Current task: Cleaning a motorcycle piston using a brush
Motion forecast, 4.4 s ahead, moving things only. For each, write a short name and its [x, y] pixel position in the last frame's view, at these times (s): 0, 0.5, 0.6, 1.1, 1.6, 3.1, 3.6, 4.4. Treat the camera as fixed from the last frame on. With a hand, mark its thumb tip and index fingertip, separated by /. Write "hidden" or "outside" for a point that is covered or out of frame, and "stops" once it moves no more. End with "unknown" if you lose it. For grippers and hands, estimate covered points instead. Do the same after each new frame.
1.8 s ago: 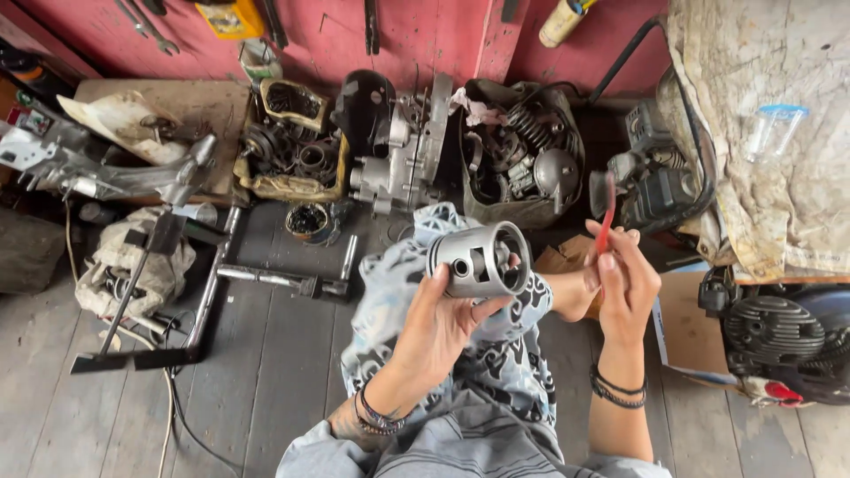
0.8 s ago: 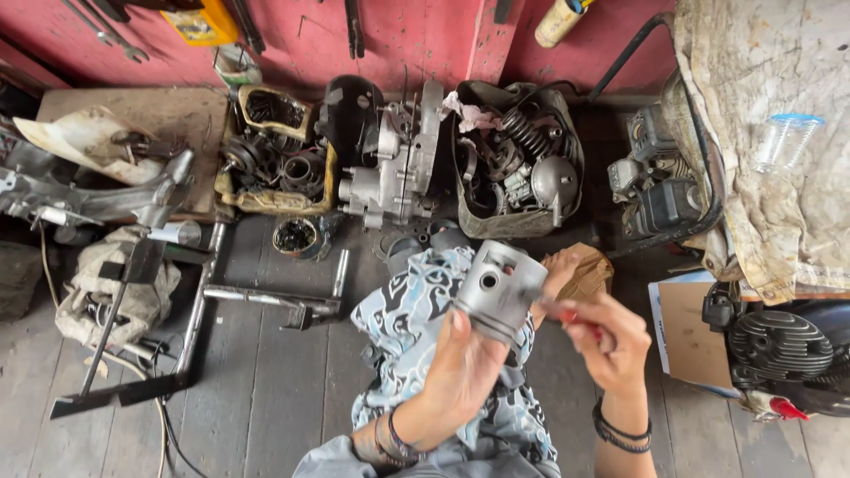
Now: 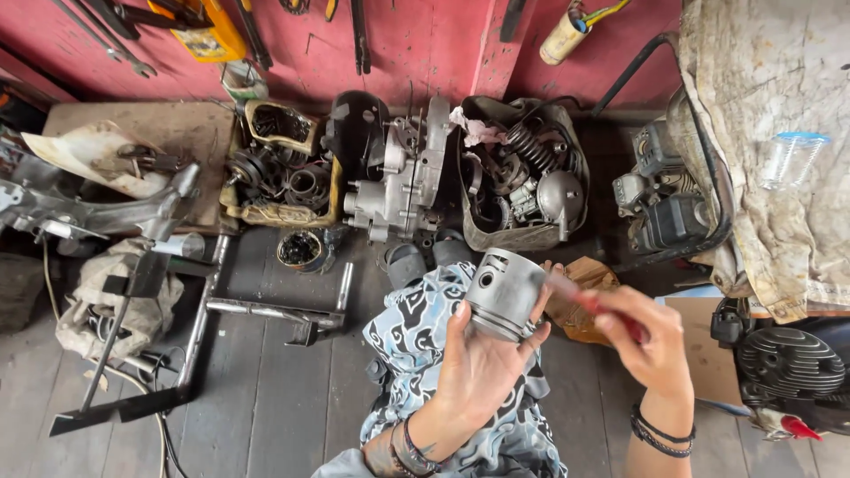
silver metal piston: [505, 295] [499, 288] [498, 290] [495, 292] [500, 290] [489, 291] [482, 287] [479, 288]
red-handled brush: [598, 309] [574, 320] [596, 292] [588, 303] [604, 155] [575, 265] [581, 298] [619, 295]
left hand: [468, 301]/[513, 271] [469, 305]/[512, 266] [470, 309]/[504, 278] [475, 318]/[507, 262] [466, 306]/[505, 266] [471, 312]/[485, 254] [455, 313]/[484, 273] [459, 318]/[473, 260]
right hand: [595, 319]/[592, 305] [580, 327]/[573, 312] [599, 301]/[600, 288] [595, 313]/[581, 291] [604, 150]/[582, 125] [588, 268]/[577, 248] [572, 307]/[570, 278] [616, 300]/[617, 285]

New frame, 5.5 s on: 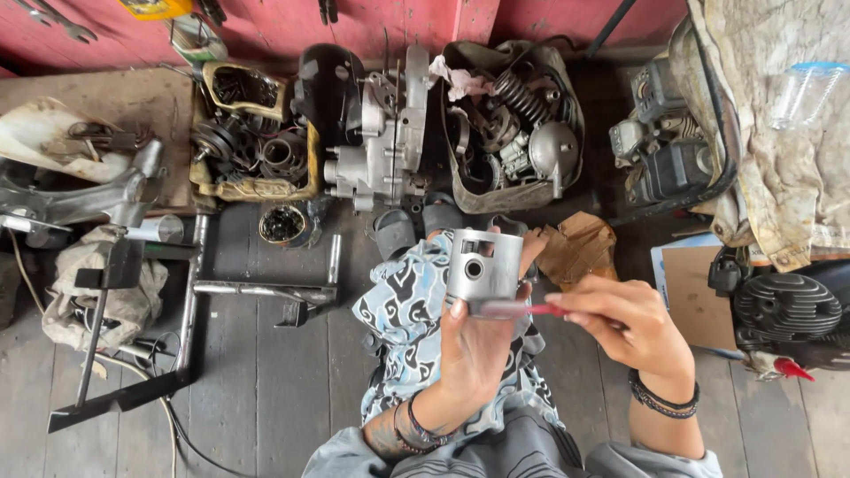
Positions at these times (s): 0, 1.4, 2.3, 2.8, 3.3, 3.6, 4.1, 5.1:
silver metal piston: [483, 270] [509, 300] [497, 295] [487, 299] [507, 300] [513, 312] [520, 306] [511, 356]
red-handled brush: [551, 309] [580, 298] [602, 287] [625, 299] [676, 303] [667, 284] [647, 328] [827, 297]
left hand: [463, 301]/[485, 250] [487, 364]/[497, 242] [475, 345]/[478, 245] [474, 357]/[457, 245] [537, 361]/[469, 249] [550, 388]/[484, 252] [554, 384]/[489, 251] [507, 408]/[498, 311]
right hand: [567, 320]/[559, 306] [585, 278]/[595, 285] [606, 281]/[612, 275] [620, 291]/[647, 279] [683, 283]/[698, 286] [651, 279]/[684, 275] [639, 335]/[661, 310] outside/[840, 422]

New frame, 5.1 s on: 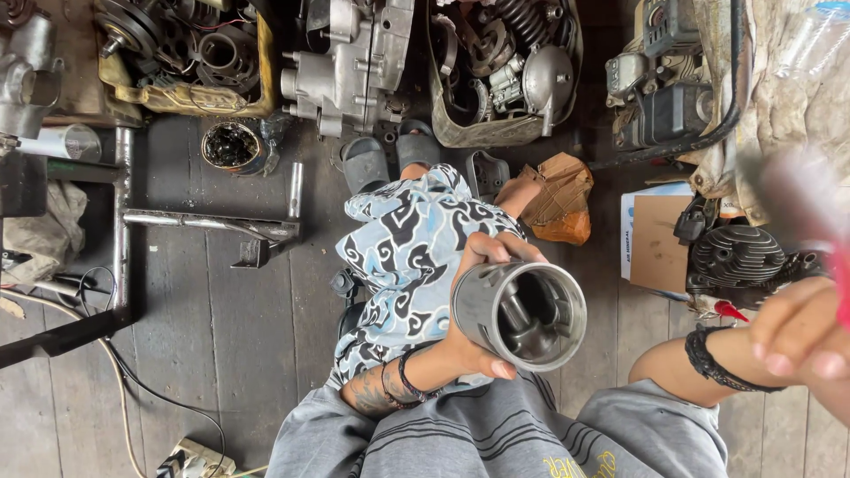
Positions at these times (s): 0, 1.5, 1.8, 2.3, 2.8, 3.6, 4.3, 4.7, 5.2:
silver metal piston: [519, 313] [522, 304] [520, 294] [532, 302] [528, 306] [499, 290] [521, 272] [501, 283] [506, 277]
red-handled brush: [834, 252] [684, 342] [696, 339] [687, 319] [696, 324] [706, 385] [617, 379] [601, 387] [615, 390]
left hand: [514, 371]/[503, 262] [527, 361]/[508, 248] [520, 348]/[509, 241] [544, 354]/[515, 251] [546, 356]/[506, 257] [461, 314]/[476, 205] [439, 243]/[509, 221] [433, 245]/[501, 235] [446, 242]/[502, 228]
right hand: [840, 366]/[818, 372] [656, 372]/[670, 355] [722, 430]/[726, 388] [677, 332]/[698, 338] [731, 405]/[744, 365] [764, 445]/[715, 400] [588, 462]/[618, 379] [611, 412]/[604, 400] [623, 415]/[644, 405]

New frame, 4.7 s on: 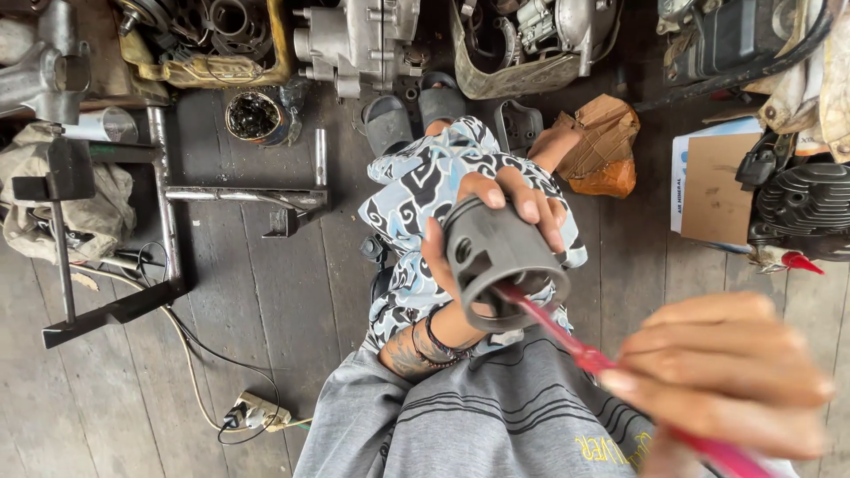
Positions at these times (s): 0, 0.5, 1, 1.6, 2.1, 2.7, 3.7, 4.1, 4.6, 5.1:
silver metal piston: [502, 262] [508, 255] [502, 225] [523, 266] [517, 256] [516, 260] [521, 251] [513, 222] [503, 198] [508, 181]
red-handled brush: [611, 372] [631, 373] [726, 284] [684, 306] [683, 309] [656, 305] [715, 289] [723, 275] [617, 265] [594, 247]
left hand: [430, 223]/[500, 210] [443, 219]/[501, 202] [441, 224]/[475, 188] [463, 262]/[519, 215] [459, 263]/[500, 209] [457, 251]/[506, 204] [486, 284]/[485, 199] [500, 275]/[483, 175] [490, 246]/[507, 173] [451, 222]/[467, 158]
right hand: [620, 398]/[614, 386] [639, 400]/[661, 391] outside/[749, 292] [739, 337]/[697, 317] [747, 315]/[700, 320] [771, 343]/[669, 314] [795, 329]/[656, 283] [811, 323]/[719, 279] [681, 425]/[638, 280] [606, 271]/[600, 270]

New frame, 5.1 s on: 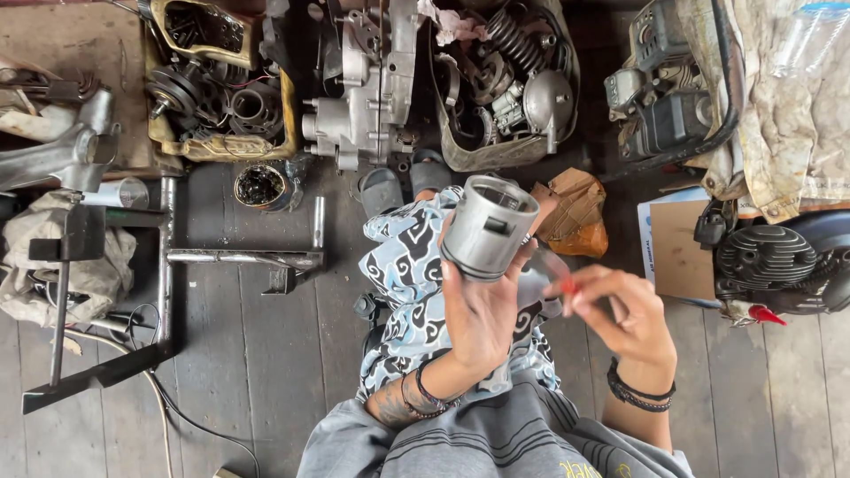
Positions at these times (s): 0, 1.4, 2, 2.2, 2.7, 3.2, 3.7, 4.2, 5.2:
silver metal piston: [487, 227] [507, 245] [500, 255] [497, 260] [496, 254] [492, 262] [479, 256] [479, 239] [528, 296]
red-handled brush: [566, 284] [574, 284] [560, 293] [574, 280] [599, 256] [562, 292] [606, 256] [567, 292] [603, 284]
left hand: [441, 261]/[453, 209] [483, 310]/[473, 213] [473, 323]/[482, 212] [465, 330]/[487, 197] [468, 318]/[489, 195] [458, 321]/[477, 203] [412, 296]/[491, 202] [413, 272]/[491, 213] [558, 389]/[512, 237]
right hand: [578, 306]/[572, 304] [581, 287]/[591, 279] [568, 304]/[575, 291] [578, 292]/[584, 281] [600, 264]/[607, 254] [570, 302]/[572, 288] [611, 274]/[621, 249] [586, 303]/[582, 291] [512, 337]/[564, 236]

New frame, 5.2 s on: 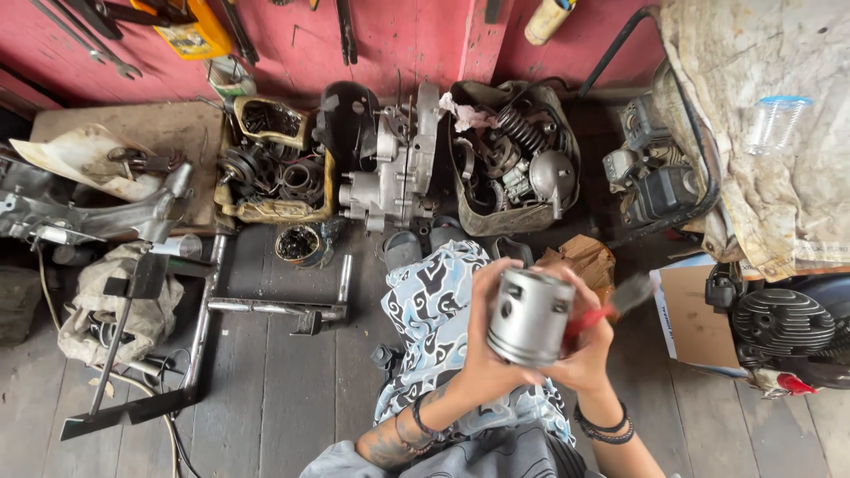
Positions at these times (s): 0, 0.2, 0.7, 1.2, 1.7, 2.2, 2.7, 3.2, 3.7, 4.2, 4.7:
silver metal piston: [530, 317] [538, 339] [624, 388] [663, 433] [634, 420] [620, 402] [604, 393] [573, 391] [512, 417] [512, 426] [502, 418]
red-handled brush: [600, 313] [602, 345] [705, 385] [749, 444] [708, 428] [706, 413] [695, 400] [657, 416] [569, 428] [574, 419] [578, 415]
left hand: [551, 385]/[513, 262] [550, 430]/[523, 288] outside [483, 446]/[495, 446] [506, 460]/[504, 436] [484, 440]/[485, 423] outside/[513, 472] [510, 431]/[521, 356] outside/[487, 334] outside/[519, 365] outside/[512, 367]
right hand: [520, 363]/[563, 272] [524, 359]/[567, 294] [613, 460]/[650, 371] outside/[676, 399] outside/[657, 386] [595, 476]/[648, 373] [577, 455]/[626, 352] [553, 441]/[616, 359] [567, 443]/[558, 427] [575, 437]/[561, 416] [582, 429]/[564, 409]

